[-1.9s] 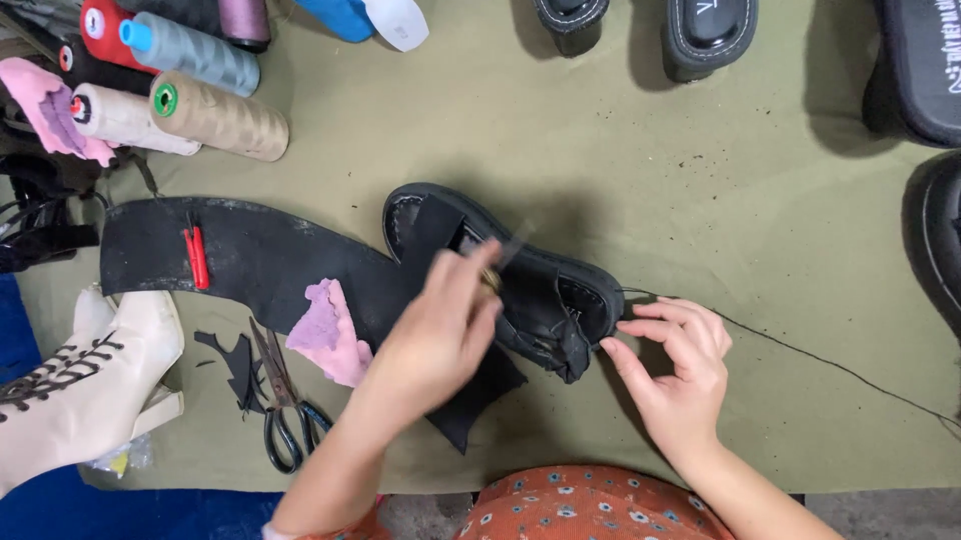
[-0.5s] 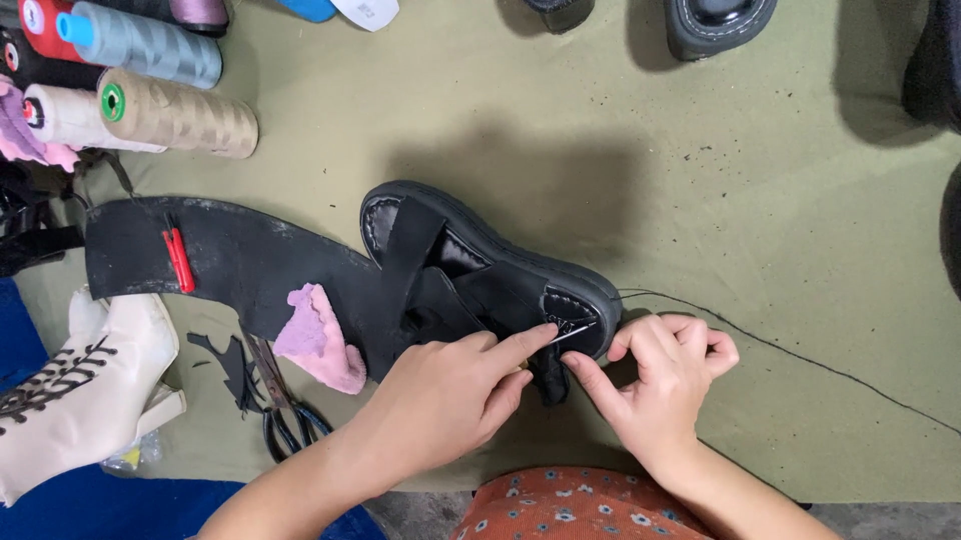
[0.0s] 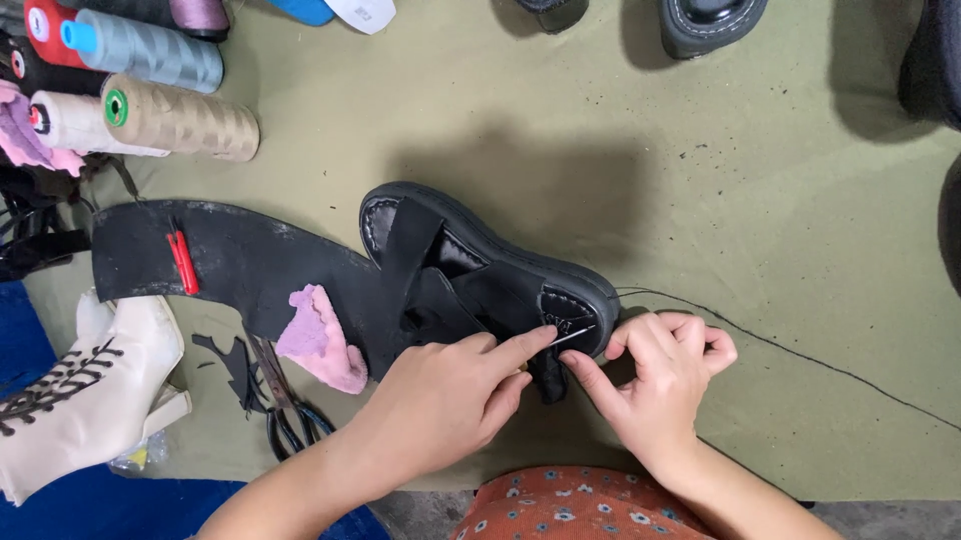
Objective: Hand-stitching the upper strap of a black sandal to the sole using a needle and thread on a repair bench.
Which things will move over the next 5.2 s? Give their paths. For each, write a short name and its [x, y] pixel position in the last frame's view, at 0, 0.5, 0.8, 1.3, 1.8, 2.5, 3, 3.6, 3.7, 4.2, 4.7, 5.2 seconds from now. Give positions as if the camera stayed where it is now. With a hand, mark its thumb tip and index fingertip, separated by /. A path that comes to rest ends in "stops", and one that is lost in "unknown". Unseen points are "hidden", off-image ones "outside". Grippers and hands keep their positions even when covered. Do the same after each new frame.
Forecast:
black cross-strap sandal: [488, 285] [488, 287] [488, 286] [491, 287] [494, 286] [495, 281] [496, 278] [493, 274] [494, 273] [491, 269] [490, 262] [492, 261]
wooden-handled stitching awl: [529, 357] [529, 357] [532, 356] [533, 361] [544, 358] [561, 350] stops
left hand: [518, 377]/[550, 329] [519, 376]/[550, 329] [523, 376]/[551, 327] [532, 379]/[504, 371] [545, 377]/[514, 377] [557, 369]/[535, 377] [564, 370]/[534, 375] [540, 374]/[538, 371] [538, 373]/[537, 370] [570, 370]/[542, 370] stops
right hand: [566, 347]/[612, 363] [567, 348]/[613, 364] [572, 349]/[617, 373] [571, 349]/[620, 372] [576, 350]/[619, 374] [583, 345]/[621, 370] stops

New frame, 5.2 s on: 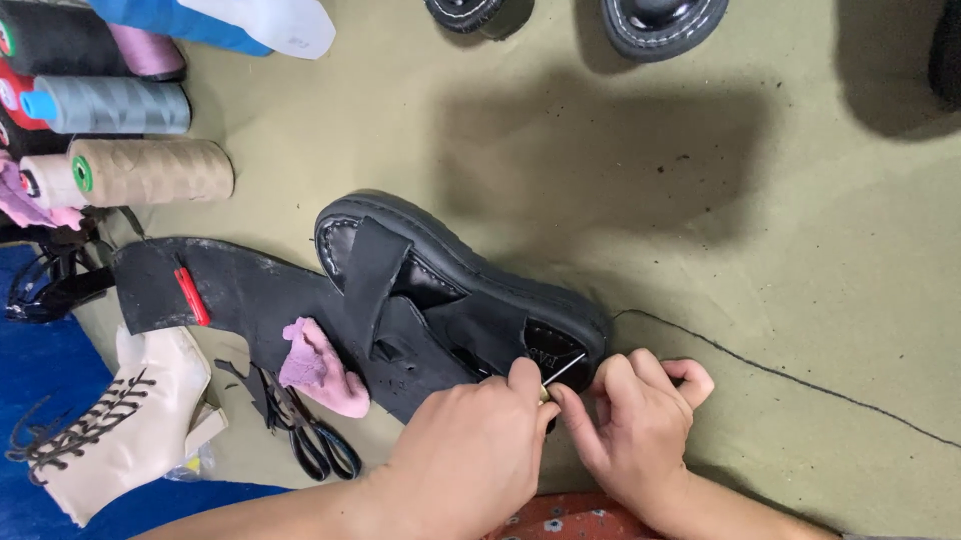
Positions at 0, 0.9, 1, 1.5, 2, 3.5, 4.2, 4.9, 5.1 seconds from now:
black cross-strap sandal: [458, 300] [428, 361] [429, 361] [480, 336] [498, 307] [458, 292] [440, 296] [440, 307] [435, 303]
wooden-handled stitching awl: [544, 388] [484, 449] [483, 448] [546, 396] [541, 370] [536, 390] [532, 401] [529, 417] [525, 417]
black stitching thread: [788, 376] [788, 376] [788, 376] [788, 376] [788, 376] [685, 311] [786, 158] [653, 279] [843, 368]
left hand: [547, 412]/[521, 409] [490, 474]/[490, 449] [492, 472]/[484, 449] [528, 418]/[512, 406] [546, 390]/[509, 379] [534, 406]/[509, 394] [523, 410]/[500, 409] [516, 437]/[510, 422] [512, 438]/[507, 420]
right hand: [563, 380]/[604, 411] [509, 445]/[555, 339] [504, 441]/[549, 340] [574, 404]/[622, 390] [618, 416]/[614, 394] [618, 332]/[624, 327] [775, 280]/[753, 273] [628, 360]/[614, 346] [628, 370]/[617, 348]

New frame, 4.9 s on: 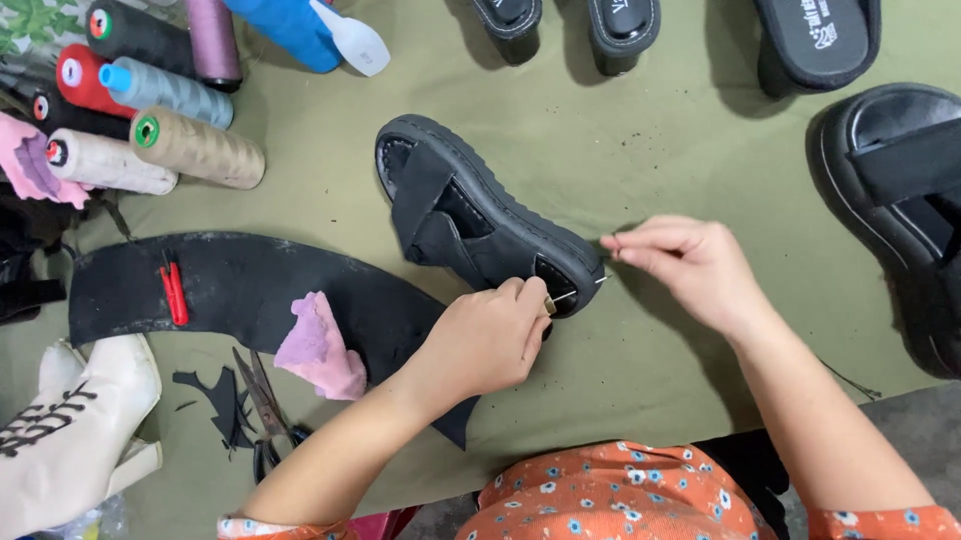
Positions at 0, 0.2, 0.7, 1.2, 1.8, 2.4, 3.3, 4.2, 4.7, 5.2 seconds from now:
black cross-strap sandal: [480, 214] [477, 212] [473, 213] [475, 214] [468, 216] [479, 212] [494, 183] [441, 144] [505, 134] [663, 165]
wooden-handled stitching awl: [548, 305] [545, 305] [543, 306] [545, 307] [545, 297] [563, 275] [532, 240] [489, 215] [589, 198] [660, 219]
black stitching thread: [616, 247] [753, 297] [741, 283] [723, 266] [722, 272] [738, 294] [558, 280] [533, 253] [639, 189] [623, 313]
left hand: [540, 319]/[530, 318] [537, 318]/[528, 317] [534, 318]/[528, 317] [533, 319]/[526, 320] [547, 309]/[534, 311] [561, 291]/[545, 264] [554, 243]/[521, 191] [500, 235]/[492, 166] [601, 206]/[588, 179] [676, 224]/[659, 173]
right hand: [618, 254]/[608, 244] [615, 277]/[605, 261] [621, 296]/[608, 268] [617, 319]/[610, 276] [653, 294]/[608, 275] [598, 279]/[608, 247] [570, 224]/[589, 157] [527, 166]/[538, 106] [653, 188]/[659, 183] [831, 113]/[800, 158]

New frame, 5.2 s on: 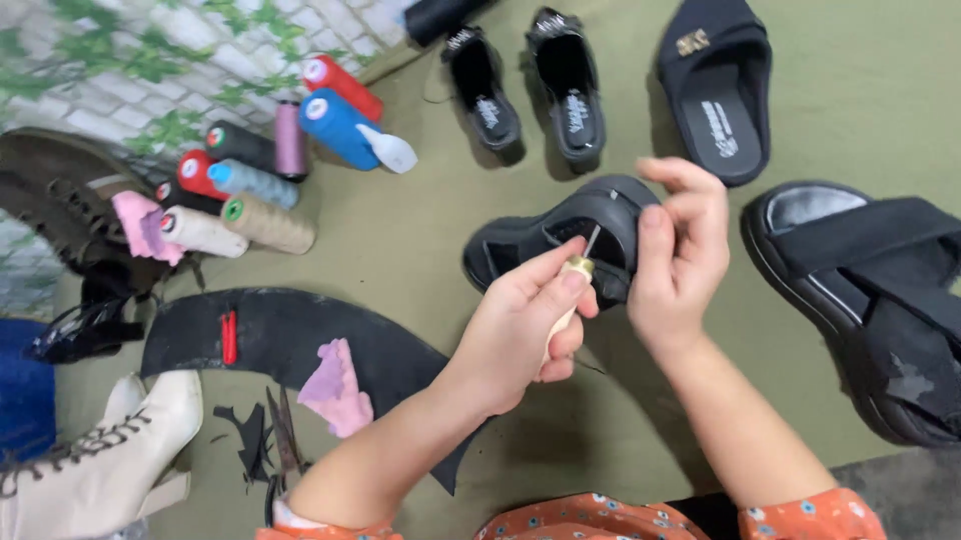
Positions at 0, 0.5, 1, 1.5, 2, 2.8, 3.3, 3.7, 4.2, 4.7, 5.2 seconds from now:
black cross-strap sandal: [563, 237] [397, 293] [371, 277] [367, 262] [354, 260] [341, 262] [338, 271] [354, 261] [389, 257] [386, 268] [385, 275]
wooden-handled stitching awl: [575, 276] [442, 292] [391, 302] [386, 295] [372, 281] [388, 283] [382, 287] [401, 280] [413, 283] [397, 311] [386, 328]
black stitching thread: [589, 364] [488, 370] hidden hidden hidden hidden hidden [438, 341] [407, 250] [384, 256] [386, 265]
left hand: [576, 277]/[581, 245] [433, 303]/[440, 260] [387, 320]/[391, 274] [396, 296]/[388, 266] [372, 281]/[371, 258] [390, 291]/[376, 246] [391, 302]/[368, 258] [403, 300]/[384, 251] [424, 312]/[403, 266] [403, 313]/[398, 275] [389, 340]/[395, 343]
right hand: [656, 206]/[656, 234] [460, 218]/[490, 247] [406, 256]/[393, 198] [401, 234]/[429, 200] [389, 231]/[413, 193] [372, 228]/[393, 194] [364, 233]/[390, 201] [384, 210]/[399, 186] [448, 202]/[454, 175] [443, 233]/[454, 198] [438, 244]/[452, 209]

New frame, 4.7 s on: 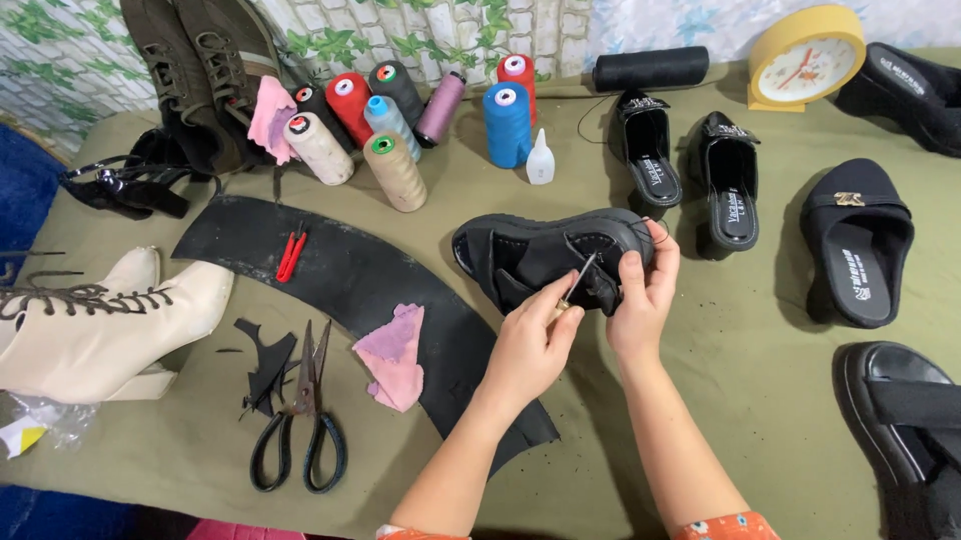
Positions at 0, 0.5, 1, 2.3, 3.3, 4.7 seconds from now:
wooden-handled stitching awl: [565, 303] [542, 314] [539, 290] [563, 280] [557, 282] [552, 303]
black stitching thread: [578, 249] [572, 257] [633, 240] [628, 245] [627, 247] [616, 256]
left hand: [576, 307]/[576, 271] [545, 326]/[540, 332] [560, 282]/[568, 275] [579, 280]/[577, 282] [571, 268]/[566, 276] [572, 282]/[566, 289]
right hand: [635, 252]/[649, 226] [628, 260]/[646, 235] [625, 265]/[643, 240] [624, 269]/[646, 244] [620, 273]/[642, 248] [608, 284]/[635, 259]

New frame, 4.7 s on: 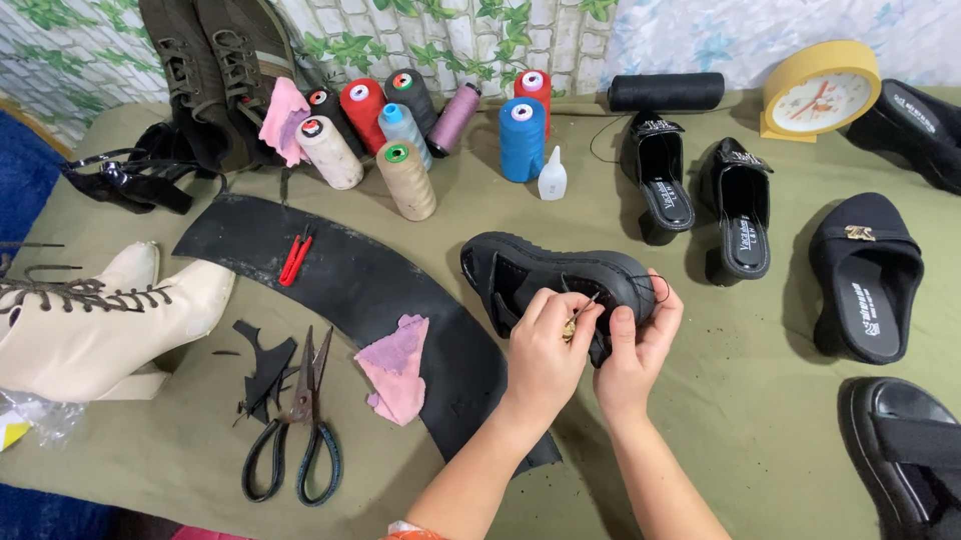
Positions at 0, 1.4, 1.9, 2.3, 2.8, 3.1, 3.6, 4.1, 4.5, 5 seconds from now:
black cross-strap sandal: [556, 285] [541, 294] [540, 300] [535, 295] [548, 295] [567, 304] [605, 332] [603, 343] stops
wooden-handled stitching awl: [571, 326] [532, 346] [512, 329] [507, 349] [383, 407] [475, 321] [569, 293] [569, 293] [566, 291] [550, 277]
black stitching thread: [638, 282] [601, 297] [582, 297] [574, 299] [502, 331] [560, 298] [675, 377] [692, 385] [717, 449] [709, 461]
left hand: [592, 305]/[585, 312] [549, 320]/[553, 315] [549, 320]/[549, 322] [539, 350]/[547, 350] [389, 393]/[385, 405] [479, 257]/[480, 257] [589, 248]/[576, 258] [575, 240]/[574, 251] [570, 237]/[569, 248] [534, 227]/[535, 238]
right hand: [627, 309]/[655, 284] [599, 321]/[633, 292] [591, 327]/[627, 293] [590, 325]/[625, 288] [623, 296]/[650, 271] [634, 315]/[662, 290] [662, 390]/[665, 367] [767, 426]/[750, 445] outside outside

